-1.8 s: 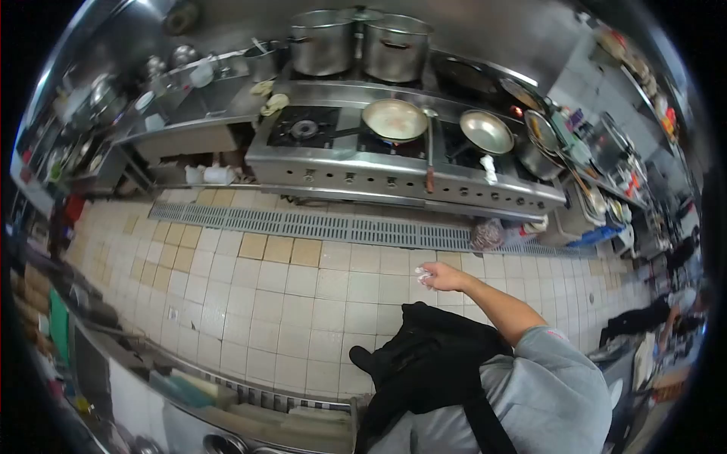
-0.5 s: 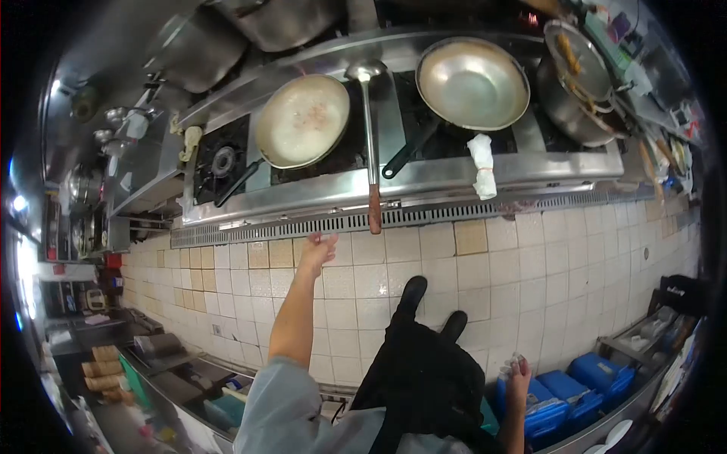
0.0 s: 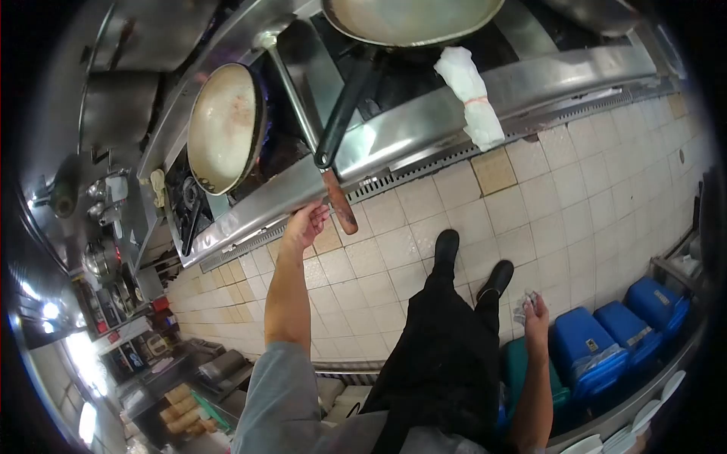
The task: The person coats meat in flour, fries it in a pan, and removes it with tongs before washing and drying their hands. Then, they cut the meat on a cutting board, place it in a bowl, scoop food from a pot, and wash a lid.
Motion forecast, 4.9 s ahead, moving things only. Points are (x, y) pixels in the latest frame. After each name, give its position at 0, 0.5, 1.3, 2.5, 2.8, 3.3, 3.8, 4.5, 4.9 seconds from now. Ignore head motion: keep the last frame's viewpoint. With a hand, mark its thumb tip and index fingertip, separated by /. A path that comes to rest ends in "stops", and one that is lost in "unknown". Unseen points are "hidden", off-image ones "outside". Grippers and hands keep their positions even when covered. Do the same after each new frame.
small crumpled wrapper: (525, 308) (516, 310) (512, 306) (582, 351) (635, 303) (650, 281) (641, 291) (688, 189) (670, 220)
left hand: (320, 199)/(321, 202) (322, 199)/(320, 200) (321, 201)/(319, 202) (458, 257)/(456, 245) unknown
right hand: (526, 303)/(529, 292) (516, 306)/(517, 297) (510, 304)/(511, 294) (590, 343)/(589, 337) (644, 294)/(642, 287) (658, 270)/(657, 262) (649, 280)/(648, 276) (689, 183)/(686, 177) (671, 211)/(668, 206)

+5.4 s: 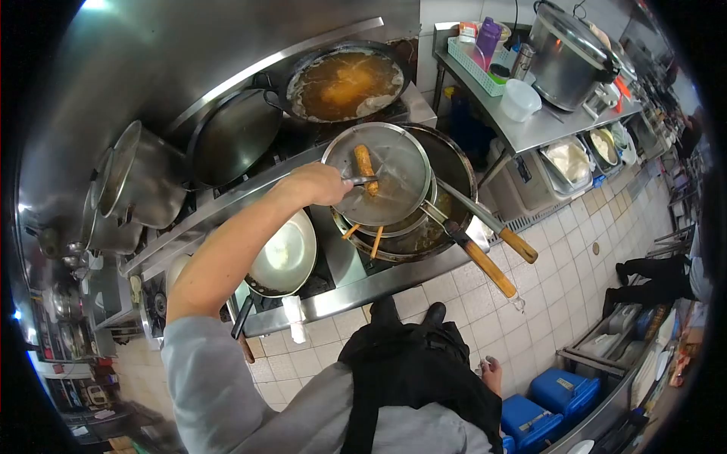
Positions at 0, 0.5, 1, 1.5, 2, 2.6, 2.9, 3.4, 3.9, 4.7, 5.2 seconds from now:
fried meat roll: (366, 169) (380, 166) (381, 165) (365, 157) (245, 431) outside outside outside outside outside outside
metal tongs: (360, 180) (361, 173) (374, 166) (347, 184) outside outside outside outside outside outside outside
small crumpled wrapper: (482, 368) (480, 353) (479, 355) (498, 337) (416, 373) (302, 399) (277, 393) (189, 404) (170, 416) (145, 409) (139, 427)
left hand: (343, 188)/(325, 189) (358, 183)/(337, 203) (367, 182)/(353, 202) (345, 207)/(349, 226) outside outside outside outside outside outside outside
right hand: (483, 361)/(486, 355) (480, 347)/(483, 341) (478, 350)/(482, 346) (494, 331)/(497, 325) (456, 331)/(455, 329) (298, 401)/(295, 397) (275, 396)/(274, 391) (189, 407)/(188, 404) (174, 421)/(174, 416) (145, 412)/(146, 409) (140, 429)/(141, 426)

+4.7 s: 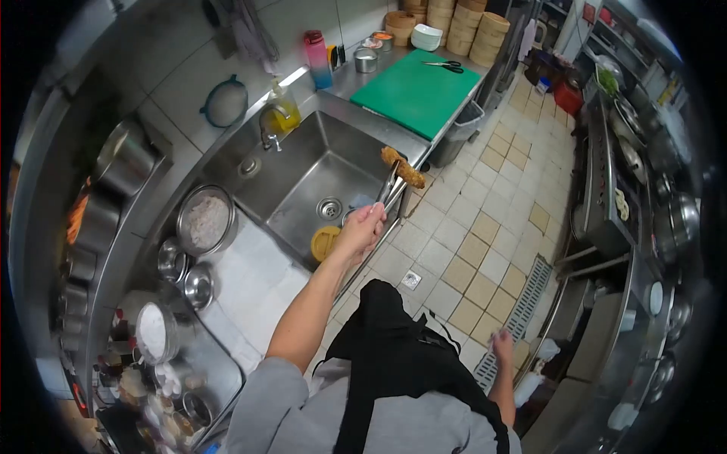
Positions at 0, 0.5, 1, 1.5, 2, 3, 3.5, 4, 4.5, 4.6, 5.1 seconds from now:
fried meat roll: (402, 167) (410, 95) (412, 82) stops
metal tongs: (391, 188) (403, 99) (394, 99) stops
small crumpled wrapper: (495, 338) (500, 256) (454, 160) (352, 142) hidden hidden hidden hidden hidden hidden hidden
left hand: (381, 205)/(383, 220) (401, 102)/(400, 113) (322, 118)/(318, 122) (280, 144)/(287, 147) (289, 128)/(288, 136) (273, 144)/(278, 147) (294, 136)/(303, 129) (286, 122)/(293, 117) (303, 118)/(305, 120) (290, 121)/(298, 122) (287, 112)/(287, 115)
right hand: (493, 333)/(495, 331) (496, 253)/(498, 253) (452, 155)/(451, 153) (352, 142)/(348, 139) (296, 134)/(298, 136) (288, 137)/(288, 140) (293, 128)/(291, 131) (290, 132)/(293, 137) (302, 139)/(298, 138) stops

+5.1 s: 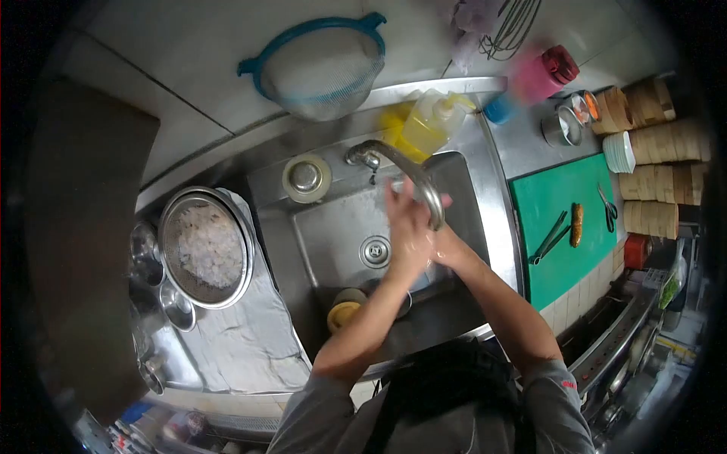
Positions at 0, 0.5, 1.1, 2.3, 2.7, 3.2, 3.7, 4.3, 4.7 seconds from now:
lavender towel: (471, 28) (471, 28) (471, 28) outside outside (558, 2) (539, 80) (496, 27) (519, 42)
left hand: (428, 200)/(421, 177) (394, 208)/(432, 189) (406, 185)/(420, 179) (370, 202)/(355, 189) (403, 305)/(373, 273) (483, 166)/(472, 131) (663, 71)/(665, 71) unknown
right hand: (404, 227)/(398, 202) (419, 200)/(403, 199) (431, 196)/(414, 182) (496, 35)/(503, 15) (494, 18)/(503, 19) (643, 122)/(634, 120) unknown

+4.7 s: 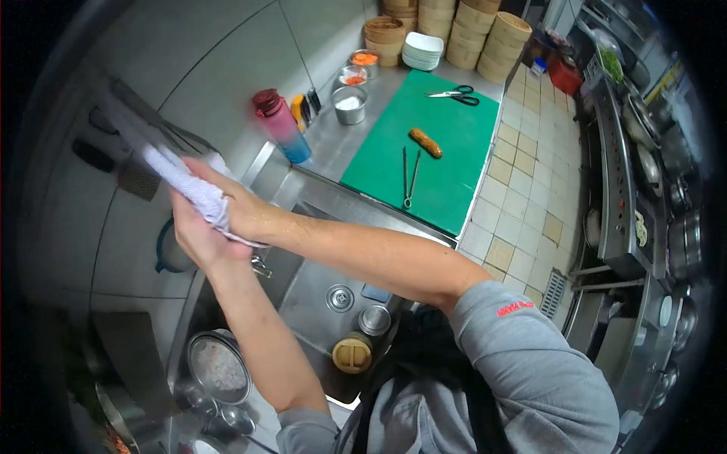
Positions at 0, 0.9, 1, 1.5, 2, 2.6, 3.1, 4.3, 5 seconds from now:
metal tongs: (410, 178) (410, 178) (414, 169) (410, 160) (461, 119) (459, 110) (464, 103) (461, 109) (461, 109)
lavender towel: (187, 182) (179, 135) (179, 135) (179, 135) (179, 135) (179, 135) (179, 135) (179, 135) (191, 156)
white square bowl: (424, 44) (424, 44) (424, 44) (424, 44) (424, 44) (424, 44) (423, 44) (399, 100) (326, 138)
left hand: (171, 180)/(190, 163) (424, 190)/(400, 183) (422, 193)/(401, 188) (434, 179)/(434, 184) (448, 141)/(448, 124) (451, 104)/(442, 96) (415, 41)/(406, 44) (405, 117)/(388, 111) (230, 152)/(217, 150)
right hand: (192, 189)/(182, 161) (536, 193)/(527, 193) (541, 193)/(532, 194) (513, 160)/(504, 163) (472, 125)/(467, 127) (479, 104)/(469, 94) (495, 97)/(490, 92) (429, 83)/(424, 99) (353, 114)/(349, 124)

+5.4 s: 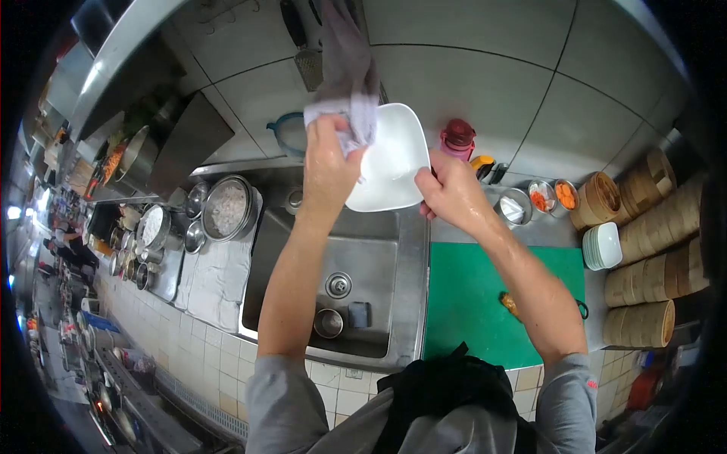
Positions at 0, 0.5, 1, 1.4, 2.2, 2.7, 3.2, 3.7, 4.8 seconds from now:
lavender towel: (346, 91) (334, 103) (340, 102) (357, 108) (356, 88) stops
white square bowl: (389, 158) (395, 175) (386, 137) (408, 164) (471, 289) stops
black-handled kitchen knife: (484, 171) (484, 171) (484, 171) (484, 171) (484, 171) (485, 169) (483, 164) (478, 164) (560, 154)
left hand: (361, 147)/(345, 125) (344, 161)/(333, 138) (383, 131)/(374, 113) (361, 188)/(370, 172) (481, 225)/(476, 218) (485, 175)/(475, 184) (490, 166)/(476, 175) (486, 166)/(471, 174) (566, 131)/(556, 122)
right hand: (422, 171)/(417, 176) (439, 179)/(440, 187) (403, 145)/(413, 154) (448, 169)/(457, 167) (496, 299)/(491, 301) (550, 327)/(544, 323) (546, 331)/(540, 328) (552, 331)/(547, 329) (553, 308)/(546, 302)

